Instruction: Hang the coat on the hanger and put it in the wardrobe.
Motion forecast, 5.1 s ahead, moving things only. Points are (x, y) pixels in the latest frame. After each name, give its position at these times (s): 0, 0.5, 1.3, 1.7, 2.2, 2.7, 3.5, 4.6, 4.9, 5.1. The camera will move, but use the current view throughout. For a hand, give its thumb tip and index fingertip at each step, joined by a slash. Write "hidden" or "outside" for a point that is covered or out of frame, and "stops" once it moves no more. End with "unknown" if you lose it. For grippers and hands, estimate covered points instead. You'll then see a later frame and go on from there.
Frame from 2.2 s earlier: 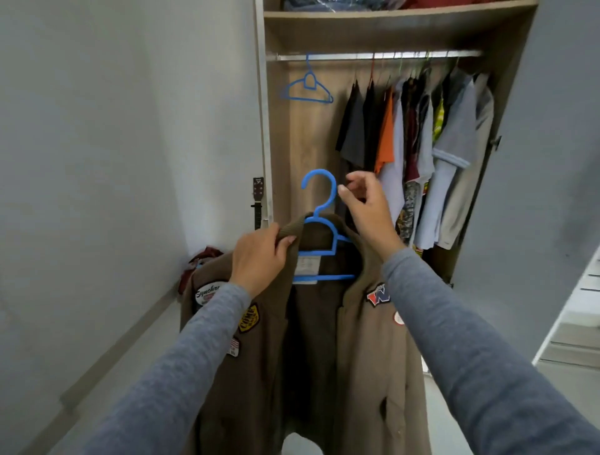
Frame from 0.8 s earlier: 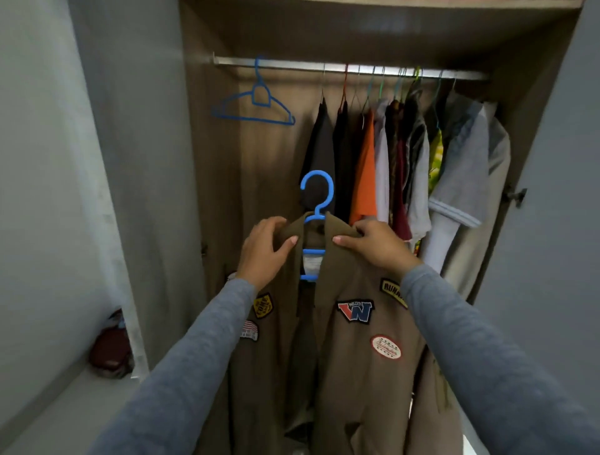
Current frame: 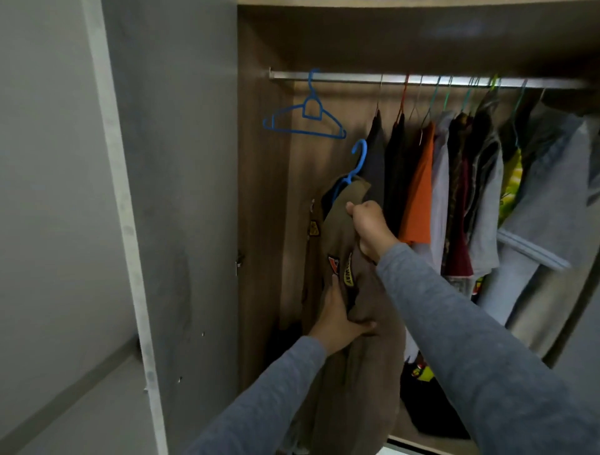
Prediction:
tan coat with patches: (361, 314) (329, 277) (347, 183) (350, 185) (345, 199) (339, 204) stops
blue plastic hanger: (349, 180) (341, 136) (361, 89) (357, 94) (356, 93) (358, 87) stops
blue plastic hanger: (310, 114) (310, 114) (310, 114) (310, 114) (310, 114) (311, 114) (308, 109) (350, 306) (321, 398) outside
left hand: (386, 324)/(341, 268) (336, 249)/(320, 217) (350, 178)/(343, 157) (356, 179)/(351, 165) (347, 190)/(344, 182) (304, 135)/(310, 149) (296, 136)/(298, 130) (332, 302)/(326, 303) (299, 412)/(291, 421) outside
right hand: (349, 203)/(349, 208) (334, 157)/(336, 162) (350, 102)/(352, 105) (351, 111)/(354, 113) (346, 119)/(353, 113) (314, 99)/(319, 88) (310, 111)/(314, 112) (370, 296)/(381, 315) (345, 403)/(361, 421) outside

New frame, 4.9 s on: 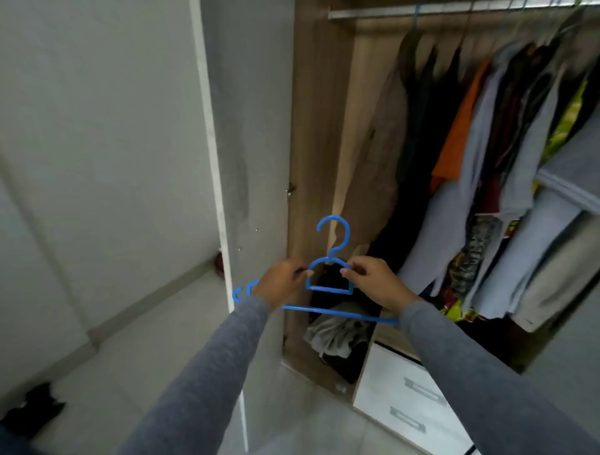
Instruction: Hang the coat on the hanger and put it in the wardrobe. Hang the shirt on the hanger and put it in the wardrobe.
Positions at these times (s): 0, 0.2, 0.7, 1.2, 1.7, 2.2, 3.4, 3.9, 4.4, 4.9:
blue plastic hanger: (330, 279) (263, 314) outside outside outside outside outside outside outside outside
left hand: (308, 272)/(303, 278) (236, 310)/(235, 315) outside outside outside outside outside outside outside outside
right hand: (340, 271)/(349, 282) (271, 306)/(284, 313) outside outside outside outside outside outside outside outside

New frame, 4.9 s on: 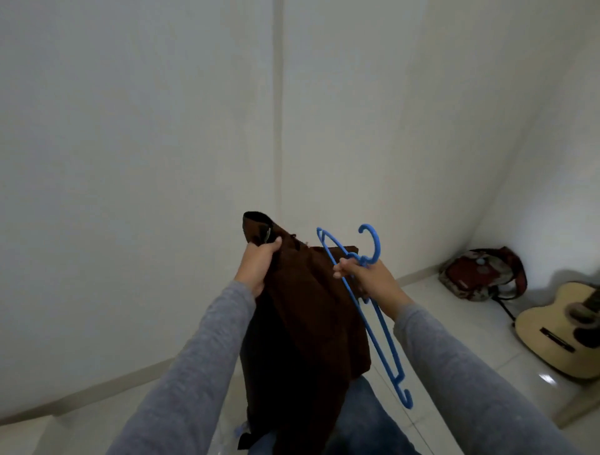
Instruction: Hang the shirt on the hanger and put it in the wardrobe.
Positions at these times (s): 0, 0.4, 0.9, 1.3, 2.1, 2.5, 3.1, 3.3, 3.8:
blue plastic hanger: (356, 280) (403, 250) (433, 249) (471, 253) (489, 238) (474, 198) (428, 213) (398, 245) (380, 283)
dark brown long-sleeved shirt: (309, 328) (334, 322) (344, 335) (359, 342) (369, 329) (370, 323) (364, 319) (342, 318) (327, 351)
left hand: (282, 242)/(282, 240) (391, 229)/(394, 230) (309, 279)/(314, 274) (320, 271)/(317, 269) (380, 218)/(384, 217) (398, 222)/(397, 223) (358, 193)/(362, 193) (305, 174)/(310, 175) (284, 221)/(291, 226)
right hand: (341, 259)/(334, 269) (372, 248)/(371, 221) (418, 240)/(423, 246) (456, 241)/(462, 247) (504, 203)/(483, 226) (511, 165)/(491, 187) (452, 191)/(452, 213) (417, 234)/(415, 255) (376, 268)/(397, 293)

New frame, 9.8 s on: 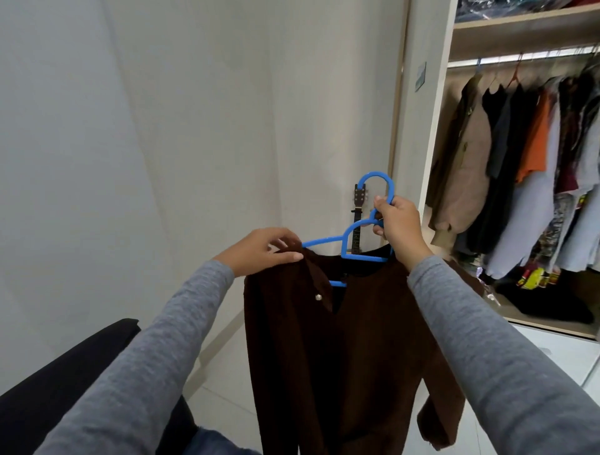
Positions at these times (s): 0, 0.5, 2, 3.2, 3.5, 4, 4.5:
blue plastic hanger: (364, 241) (360, 242) (459, 214) (561, 187) (565, 166) (506, 141) (477, 115)
dark brown long-sleeved shirt: (337, 352) (336, 357) (450, 326) (535, 281) (551, 243) (504, 201) (461, 162)
left hand: (300, 255)/(300, 247) (306, 249)/(308, 254) (403, 212)/(403, 216) (507, 194)/(505, 199) (528, 175)/(525, 173) (502, 227)/(484, 198) (482, 175)/(453, 165)
right hand: (379, 193)/(374, 205) (370, 194)/(365, 206) (497, 219)/(487, 210) (575, 209)/(582, 220) (575, 186)/(576, 195) (495, 155)/(495, 167) (464, 124)/(466, 130)

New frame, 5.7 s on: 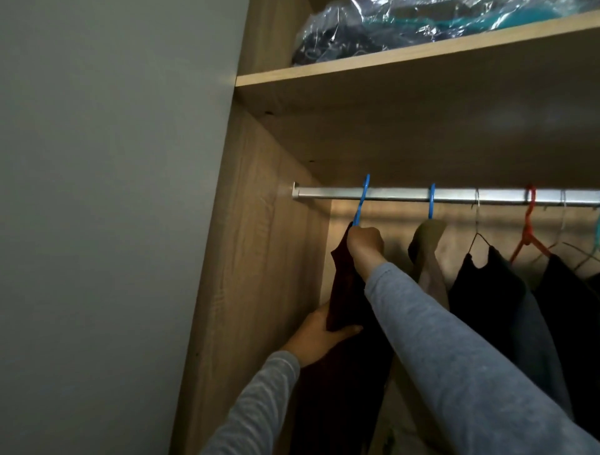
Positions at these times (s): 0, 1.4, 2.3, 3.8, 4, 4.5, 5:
blue plastic hanger: (357, 218) (360, 234) stops
dark brown long-sleeved shirt: (345, 352) outside stops

